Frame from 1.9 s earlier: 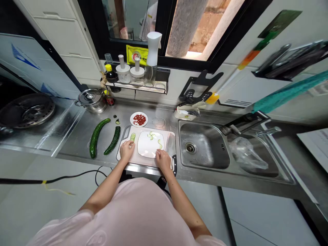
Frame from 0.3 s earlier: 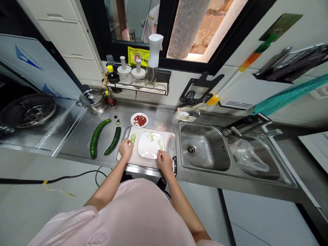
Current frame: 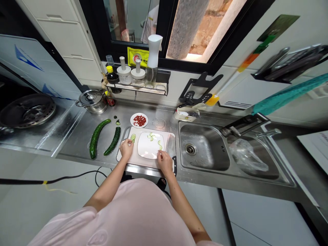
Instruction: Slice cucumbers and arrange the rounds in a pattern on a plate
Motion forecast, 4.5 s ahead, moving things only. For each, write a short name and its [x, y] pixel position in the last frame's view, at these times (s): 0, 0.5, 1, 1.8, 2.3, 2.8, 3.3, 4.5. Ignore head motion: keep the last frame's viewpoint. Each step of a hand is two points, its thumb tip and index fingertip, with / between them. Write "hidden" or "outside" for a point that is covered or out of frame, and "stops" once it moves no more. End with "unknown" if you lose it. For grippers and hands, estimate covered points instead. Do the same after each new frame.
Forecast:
thin cucumber slice: [130, 142] [145, 136] [149, 138] [152, 137] [152, 139] [151, 139] [150, 139] [152, 137]
left hand: [133, 143]/[132, 142] [143, 137]/[141, 135] [148, 139]/[146, 136] [149, 139]/[150, 141] [148, 137]/[150, 139] [149, 137]/[150, 142] [150, 142]/[146, 138] [154, 140]/[150, 133]
right hand: [160, 153]/[158, 151] [156, 144]/[155, 141] [152, 136]/[151, 135] [155, 135]/[155, 137] [155, 136]/[155, 138] [153, 138]/[153, 141] [152, 140]/[153, 142] [155, 139]/[155, 139]

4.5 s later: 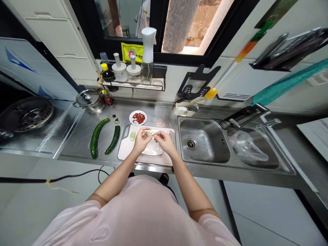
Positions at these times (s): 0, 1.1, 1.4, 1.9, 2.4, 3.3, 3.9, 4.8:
thin cucumber slice: [151, 133] [159, 140] stops
left hand: [153, 136]/[149, 130] [157, 142]/[158, 141] [157, 142]/[158, 141] [157, 142]/[157, 140] [156, 142]/[159, 140] stops
right hand: [154, 135]/[154, 136] [161, 140]/[163, 141] [162, 140]/[163, 140] [164, 138]/[166, 139] [163, 141]/[165, 141] [161, 143]/[163, 142] [166, 139]/[167, 140] [166, 140]/[166, 142]

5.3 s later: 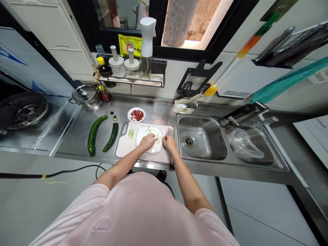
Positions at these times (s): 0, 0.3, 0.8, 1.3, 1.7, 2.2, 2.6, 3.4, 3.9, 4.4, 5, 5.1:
left hand: [154, 141]/[158, 140] [154, 141]/[158, 140] [154, 141]/[158, 140] [154, 141]/[158, 140] [154, 140]/[158, 139] [154, 142]/[157, 142] [154, 142]/[157, 142] [137, 141]/[139, 138] [127, 139]/[128, 137] [130, 137]/[128, 136] stops
right hand: [164, 139]/[164, 140] [164, 138]/[164, 139] [164, 139]/[164, 140] [164, 139]/[164, 140] [160, 138]/[161, 139] [160, 139]/[161, 138] [160, 139]/[161, 138] [163, 144]/[162, 144] [161, 148]/[159, 148] [158, 150]/[157, 151] stops

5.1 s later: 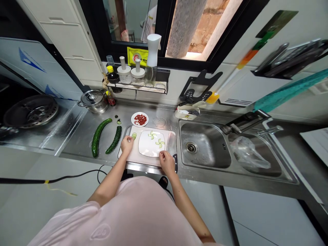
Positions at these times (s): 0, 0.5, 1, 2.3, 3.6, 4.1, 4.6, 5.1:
thin cucumber slice: [130, 139] [140, 133] [149, 135] [150, 134] [153, 135] [151, 147] [151, 149] [150, 150]
left hand: [134, 138]/[132, 139] [139, 133]/[137, 133] [147, 135]/[145, 133] [150, 136]/[148, 134] [152, 138]/[150, 133] [150, 147]/[150, 144] [148, 149]/[150, 145] [149, 150]/[151, 146]
right hand: [161, 153]/[159, 154] [161, 144]/[159, 144] [154, 135]/[152, 132] [153, 137]/[152, 138] [153, 140]/[154, 142] [153, 150]/[153, 152] [153, 152]/[153, 151] [152, 153]/[151, 152]

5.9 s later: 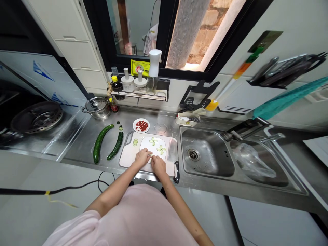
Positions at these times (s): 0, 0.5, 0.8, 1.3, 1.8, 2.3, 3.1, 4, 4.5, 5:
thin cucumber slice: [135, 143] [135, 143] [135, 143] [135, 143] [135, 143] [135, 143] [135, 143] [133, 144] [136, 143] [148, 143]
left hand: [151, 156]/[153, 154] [150, 156]/[152, 154] [150, 156]/[152, 153] [150, 156]/[152, 154] [150, 156]/[152, 154] [150, 156]/[152, 154] [132, 146]/[132, 144] [135, 145]/[132, 143] [137, 143]/[135, 143] [147, 144]/[145, 143]
right hand: [153, 160]/[153, 159] [153, 160]/[152, 159] [154, 159]/[153, 158] [153, 160]/[152, 158] [152, 160]/[151, 158] [152, 160]/[152, 158] [160, 158]/[157, 156] [160, 160]/[158, 158] [160, 161]/[158, 158] [159, 150]/[158, 148]

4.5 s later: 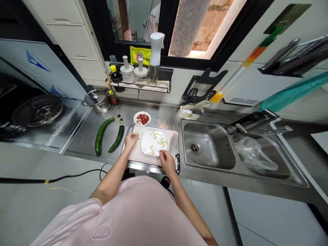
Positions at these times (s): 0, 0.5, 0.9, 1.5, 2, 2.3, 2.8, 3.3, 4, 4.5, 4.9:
thin cucumber slice: [137, 136] [149, 136] [153, 139] [153, 137] [155, 137] [154, 137] [154, 139] [155, 139] [155, 142] [153, 148] [152, 149]
left hand: [138, 136]/[137, 136] [148, 138]/[147, 136] [153, 141]/[151, 139] [152, 136]/[157, 139] [154, 142]/[154, 135] [156, 143]/[154, 133] [155, 143]/[156, 135] [155, 143]/[155, 143] [155, 148]/[155, 146] [151, 150]/[151, 150] [149, 149]/[150, 149]
right hand: [162, 153]/[159, 151] [160, 143]/[159, 141] [154, 140]/[152, 140] [157, 139]/[156, 140] [157, 140]/[156, 142] [158, 141]/[156, 142] [157, 141]/[156, 143] [157, 141]/[155, 142] [157, 144]/[156, 144] [156, 147]/[155, 149] [155, 148]/[155, 148]

